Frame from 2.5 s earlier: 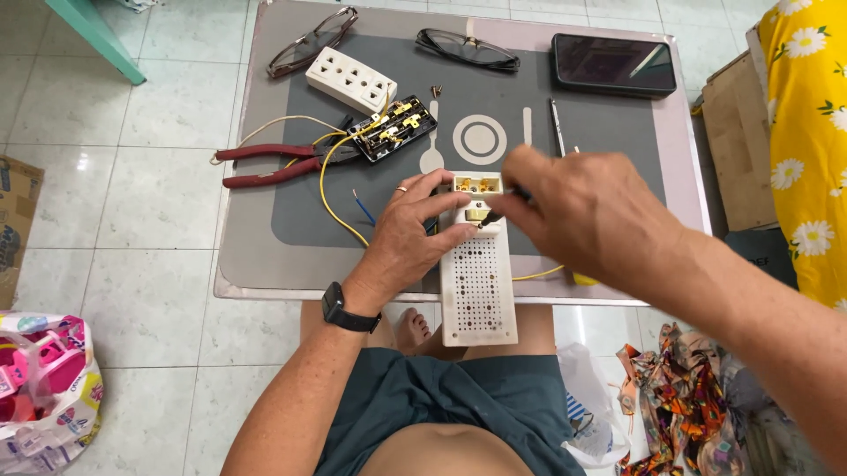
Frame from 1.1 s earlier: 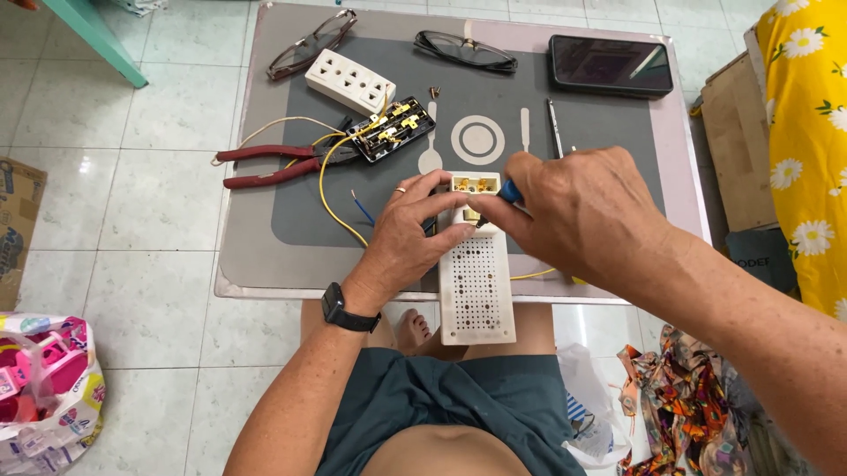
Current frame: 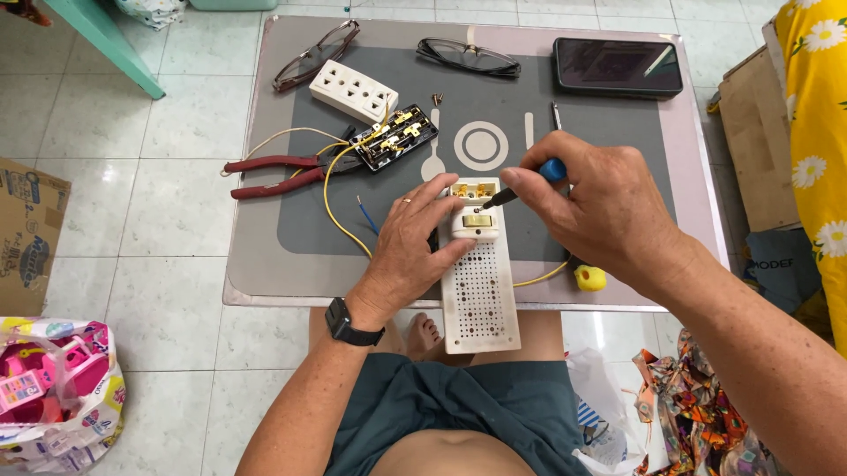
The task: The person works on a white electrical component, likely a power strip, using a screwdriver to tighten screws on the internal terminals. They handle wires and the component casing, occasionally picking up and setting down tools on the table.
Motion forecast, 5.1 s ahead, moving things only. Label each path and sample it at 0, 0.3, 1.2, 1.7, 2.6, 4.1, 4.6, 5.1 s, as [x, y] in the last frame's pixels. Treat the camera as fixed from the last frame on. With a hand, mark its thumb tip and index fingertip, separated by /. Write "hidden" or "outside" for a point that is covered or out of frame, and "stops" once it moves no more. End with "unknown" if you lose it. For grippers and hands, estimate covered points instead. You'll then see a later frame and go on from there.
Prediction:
small black screwdriver with blue cap: [521, 186] [520, 187] [511, 192] [511, 194] [487, 196] [497, 183] stops
left hand: [468, 241]/[464, 213] [468, 242]/[464, 211] [467, 242]/[462, 214] [468, 243]/[461, 213] [465, 241]/[460, 212] [464, 242]/[459, 212] [476, 241]/[461, 208] [492, 194]/[476, 200]
right hand: [511, 175]/[530, 170] [508, 180]/[525, 173] [508, 189]/[516, 185] [510, 188]/[519, 184] [475, 177]/[484, 155] [493, 163]/[537, 150] [470, 163]/[530, 167] [489, 177]/[510, 175]

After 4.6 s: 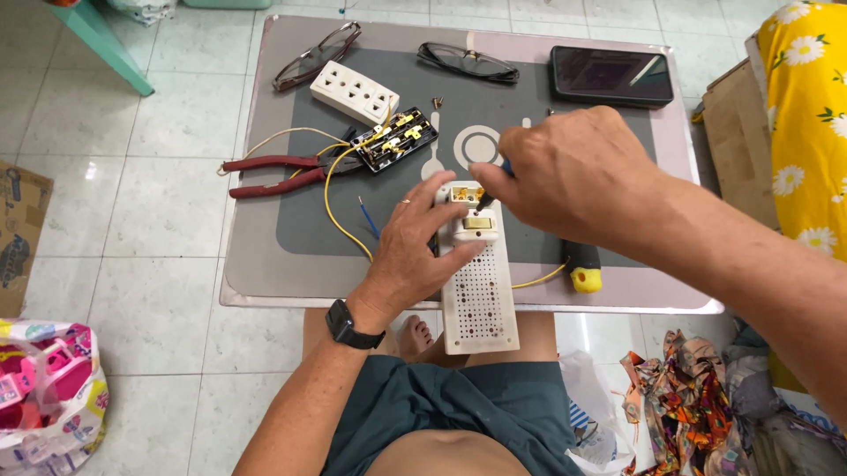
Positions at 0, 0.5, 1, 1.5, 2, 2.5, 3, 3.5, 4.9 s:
small black screwdriver with blue cap: [495, 186] [500, 187] [505, 188] [509, 189] [496, 193] [510, 190] [505, 188] [506, 184] [694, 224]
left hand: [481, 242]/[466, 210] [498, 197]/[482, 202] [505, 210]/[512, 194] [477, 247]/[470, 202] [473, 246]/[469, 203] [470, 248]/[468, 204] stops
right hand: [478, 166]/[536, 170] [498, 180]/[519, 178] [502, 173]/[539, 182] [513, 171]/[552, 166] [487, 173]/[529, 167] [514, 190]/[527, 174] [509, 174]/[528, 166] [503, 171]/[535, 169] [737, 236]/[719, 246]

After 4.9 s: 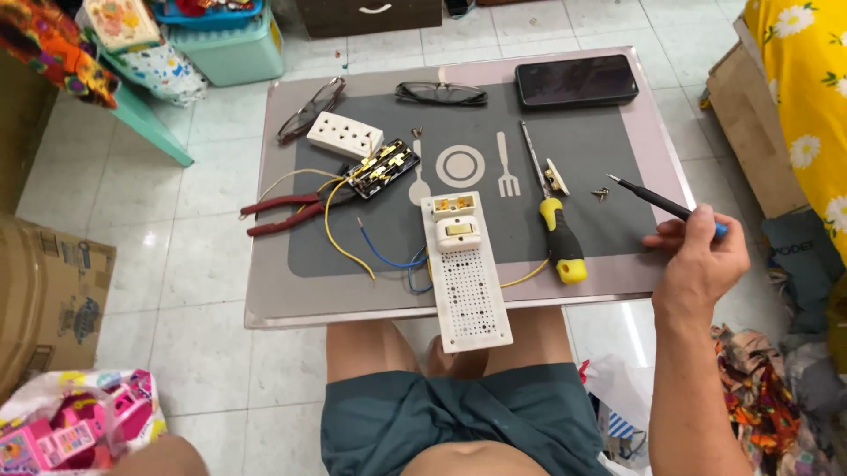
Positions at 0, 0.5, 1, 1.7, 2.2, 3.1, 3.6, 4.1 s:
small black screwdriver with blue cap: [666, 205] [667, 209] [618, 214] [617, 211] [617, 211] [617, 211] [617, 211] hidden
white perforated board with switch and wires: [464, 270] [464, 270] [464, 270] [461, 256] [406, 215] [443, 260] [472, 240] [473, 227]
right hand: [708, 210]/[694, 222] [692, 219]/[693, 216] [624, 231]/[634, 211] [643, 229]/[645, 210] [441, 374]/[413, 358] [474, 158]/[479, 158] [495, 147]/[494, 158] [523, 147]/[526, 106]

